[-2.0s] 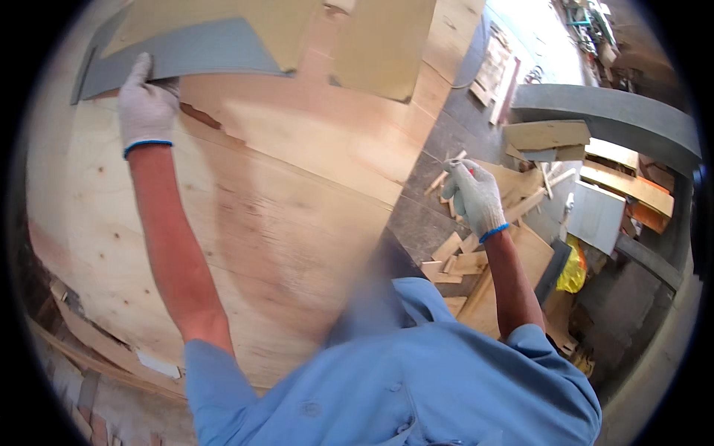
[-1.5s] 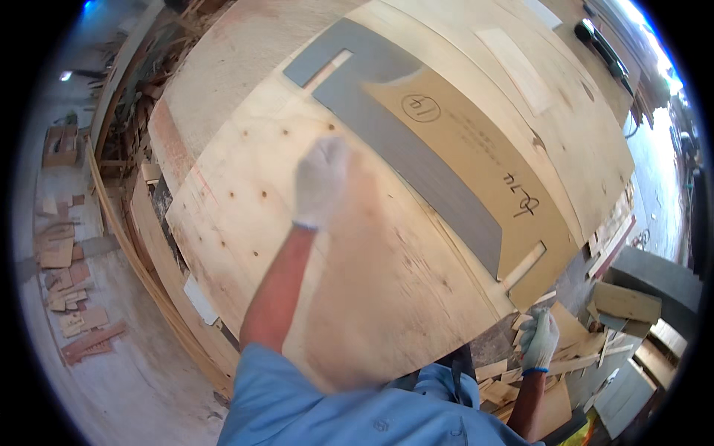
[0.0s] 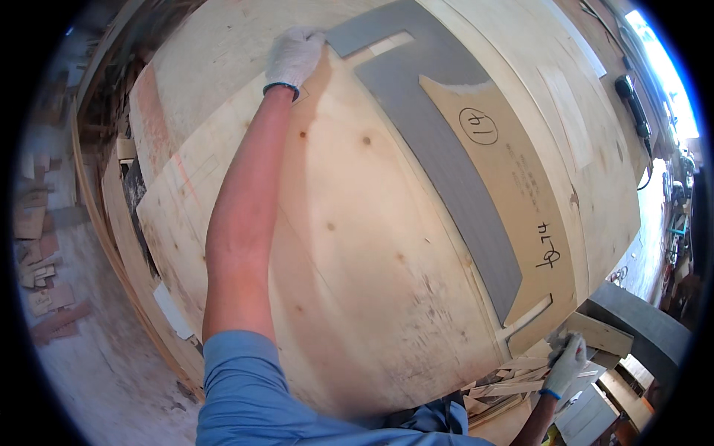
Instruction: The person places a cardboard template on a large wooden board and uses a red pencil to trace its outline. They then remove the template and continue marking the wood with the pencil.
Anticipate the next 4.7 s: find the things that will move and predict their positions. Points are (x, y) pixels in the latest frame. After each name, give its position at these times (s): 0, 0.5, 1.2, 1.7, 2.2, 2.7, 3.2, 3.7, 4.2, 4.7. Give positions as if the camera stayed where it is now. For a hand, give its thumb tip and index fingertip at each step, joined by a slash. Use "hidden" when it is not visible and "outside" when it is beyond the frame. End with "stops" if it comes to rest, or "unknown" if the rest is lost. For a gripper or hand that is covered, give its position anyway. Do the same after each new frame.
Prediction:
tan and gray slotted template: (480, 162) (479, 204) (460, 164) (462, 169) (391, 134) (449, 172) (450, 174) (450, 179) (448, 170) (483, 191)
red pencil: hidden (581, 306) hidden hidden (589, 313) (572, 308) (562, 313) hidden hidden hidden
right hand: (573, 336)/(564, 336) (581, 294)/(587, 292) (575, 294)/(573, 296) (582, 291)/(580, 290) (591, 300)/(593, 292) (578, 297)/(580, 294) (566, 301)/(573, 299) (572, 312)/(581, 306) (562, 303)/(566, 298) (565, 315)/(573, 309)

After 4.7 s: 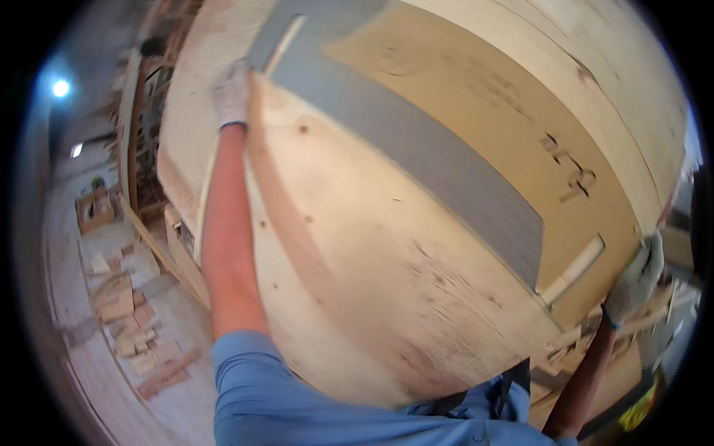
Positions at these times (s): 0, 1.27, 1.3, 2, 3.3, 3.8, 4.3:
tan and gray slotted template: (469, 123) (468, 97) (468, 98) (469, 84) (452, 123) (441, 109) (453, 140)
left hand: (240, 64)/(240, 63) (249, 62)/(250, 60) (249, 62)/(250, 60) (242, 70)/(237, 53) (230, 67)/(233, 59) (240, 59)/(237, 58) (445, 65)/(416, 47)
right hand: (643, 247)/(653, 236) (650, 251)/(652, 243) (650, 251)/(652, 243) (651, 248)/(650, 242) (638, 243)/(636, 236) (638, 239)/(634, 232) (657, 256)/(646, 249)

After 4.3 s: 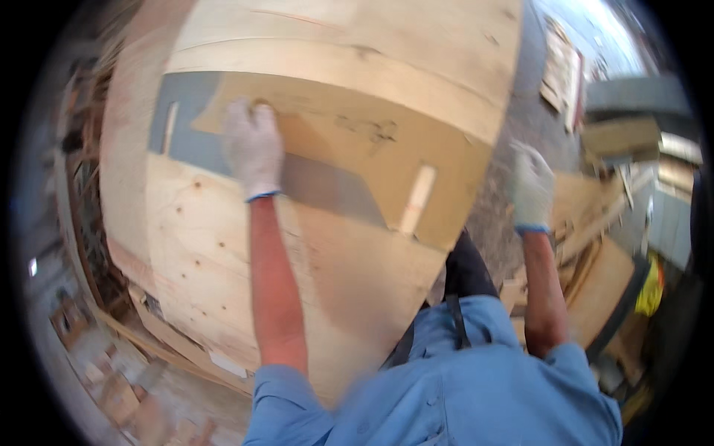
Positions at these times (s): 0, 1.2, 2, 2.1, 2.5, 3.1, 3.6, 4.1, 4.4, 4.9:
red pencil: hidden (173, 62) (293, 63) (364, 74) (538, 166) (305, 44) (165, 124) (166, 140) (177, 86) (171, 113)
left hand: (259, 106)/(242, 100) (276, 112)/(252, 108) (270, 113)/(248, 104) (267, 112)/(247, 106) (261, 107)/(244, 104) (269, 112)/(247, 107) (276, 112)/(255, 109) (273, 111)/(255, 108) stops
right hand: (525, 149)/(514, 150) (167, 45)/(172, 55) (283, 66)/(284, 66) (354, 75)/(349, 78) (530, 151)/(530, 161) outside/(285, 36) (156, 125)/(168, 130) (158, 141)/(168, 142) (166, 93)/(175, 95) (163, 112)/(173, 113)

